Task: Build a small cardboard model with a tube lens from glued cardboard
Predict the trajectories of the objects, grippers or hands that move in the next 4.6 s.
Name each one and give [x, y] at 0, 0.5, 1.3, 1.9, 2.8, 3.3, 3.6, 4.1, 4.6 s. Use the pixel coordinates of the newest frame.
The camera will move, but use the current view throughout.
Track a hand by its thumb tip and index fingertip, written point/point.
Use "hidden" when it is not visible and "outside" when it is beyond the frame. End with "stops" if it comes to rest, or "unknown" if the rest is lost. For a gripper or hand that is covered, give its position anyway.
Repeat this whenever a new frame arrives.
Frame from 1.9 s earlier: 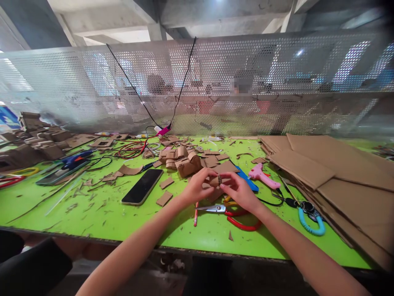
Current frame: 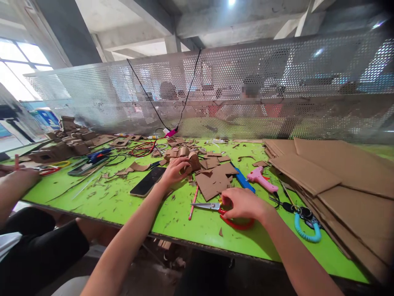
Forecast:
small rolled cardboard tube: [187, 169] [187, 168] [181, 152] [189, 156] [195, 160] [195, 160] [195, 162] stops
red and yellow handled scissors: [223, 209] [222, 208] [226, 179] [223, 179] [223, 179] [225, 181] stops
left hand: [188, 170]/[190, 166] [188, 170]/[190, 166] [184, 157]/[181, 151] [184, 153]/[190, 154] [194, 168]/[192, 157] [193, 168]/[194, 156] [192, 169]/[195, 157] stops
right hand: [227, 217]/[227, 208] [233, 214]/[227, 206] [218, 187]/[221, 181] [223, 187]/[225, 174] [218, 184]/[225, 182] [220, 185]/[231, 189] [223, 187]/[230, 184] stops

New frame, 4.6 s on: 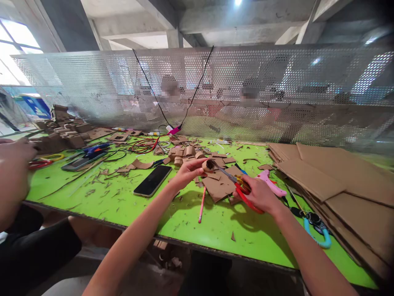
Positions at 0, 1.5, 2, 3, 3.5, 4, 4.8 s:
red and yellow handled scissors: [239, 183] [237, 186] [239, 188] [234, 185] [232, 189] stops
left hand: [204, 171]/[209, 159] [204, 173]/[213, 172] [203, 170]/[211, 172] [206, 164]/[207, 157] [210, 169]/[204, 154] [209, 169]/[206, 156] [208, 171]/[206, 157]
right hand: [235, 191]/[241, 190] [234, 195]/[240, 193] [235, 194]/[243, 193] [230, 192]/[236, 196] [227, 194]/[233, 198] [225, 194]/[231, 200] [223, 194]/[232, 199]

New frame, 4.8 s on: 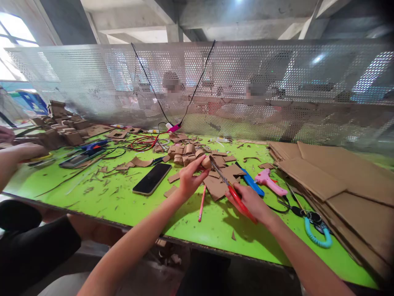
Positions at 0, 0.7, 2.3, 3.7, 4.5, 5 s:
left hand: [209, 170]/[206, 156] [208, 167]/[206, 158] [210, 169]/[202, 164] [210, 168]/[206, 165] [212, 171]/[206, 159] [210, 170]/[203, 164]

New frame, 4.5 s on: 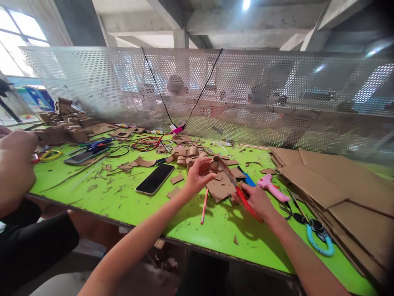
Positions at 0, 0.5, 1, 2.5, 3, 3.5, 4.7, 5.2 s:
small rolled cardboard tube: [214, 164] [210, 165] [211, 166] [213, 168] [212, 169] [211, 171] stops
red and yellow handled scissors: [238, 188] [237, 190] [236, 189] [246, 189] [247, 190] [242, 188] [243, 191] [244, 193]
left hand: [216, 174]/[210, 162] [214, 173]/[208, 167] [214, 174]/[211, 169] [214, 170]/[209, 168] [211, 168]/[207, 170] [210, 167]/[207, 169] [213, 168]/[210, 169] [213, 166]/[210, 171]
right hand: [233, 192]/[239, 198] [229, 197]/[238, 200] [229, 195]/[237, 199] [236, 195]/[244, 198] [239, 196]/[248, 198] [236, 196]/[242, 199] [233, 194]/[240, 197] [232, 196]/[240, 195]

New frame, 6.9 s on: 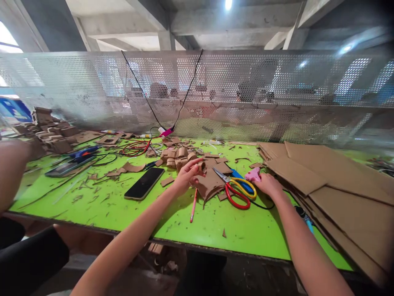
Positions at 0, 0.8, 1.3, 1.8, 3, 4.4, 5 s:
small rolled cardboard tube: [201, 166] [202, 170] [205, 173] [206, 173] [207, 173] [205, 170] [204, 167]
pink hot glue gun: [257, 176] [240, 171] [236, 180] stops
left hand: [201, 167]/[202, 161] [200, 172]/[202, 165] [202, 174]/[206, 167] [203, 176]/[206, 168] [203, 176]/[207, 168] [201, 173]/[205, 165] [200, 171]/[203, 163]
right hand: [253, 179]/[258, 180] [232, 181]/[231, 180] [225, 186]/[229, 186] [225, 186]/[228, 187] [227, 187]/[234, 192] [227, 189]/[231, 192] [228, 189]/[229, 190]

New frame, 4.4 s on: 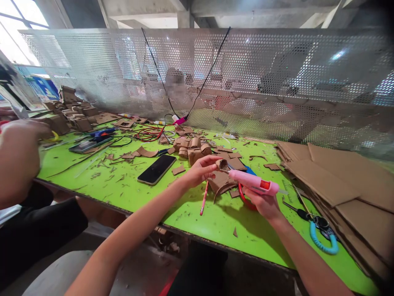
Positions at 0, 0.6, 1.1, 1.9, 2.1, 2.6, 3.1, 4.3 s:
right hand: [244, 188]/[248, 192] [245, 188]/[245, 189] [246, 188]/[247, 191] [247, 186]/[250, 191] [248, 186]/[251, 191] [248, 185]/[253, 190] [249, 186]/[254, 191] [250, 186]/[257, 194]

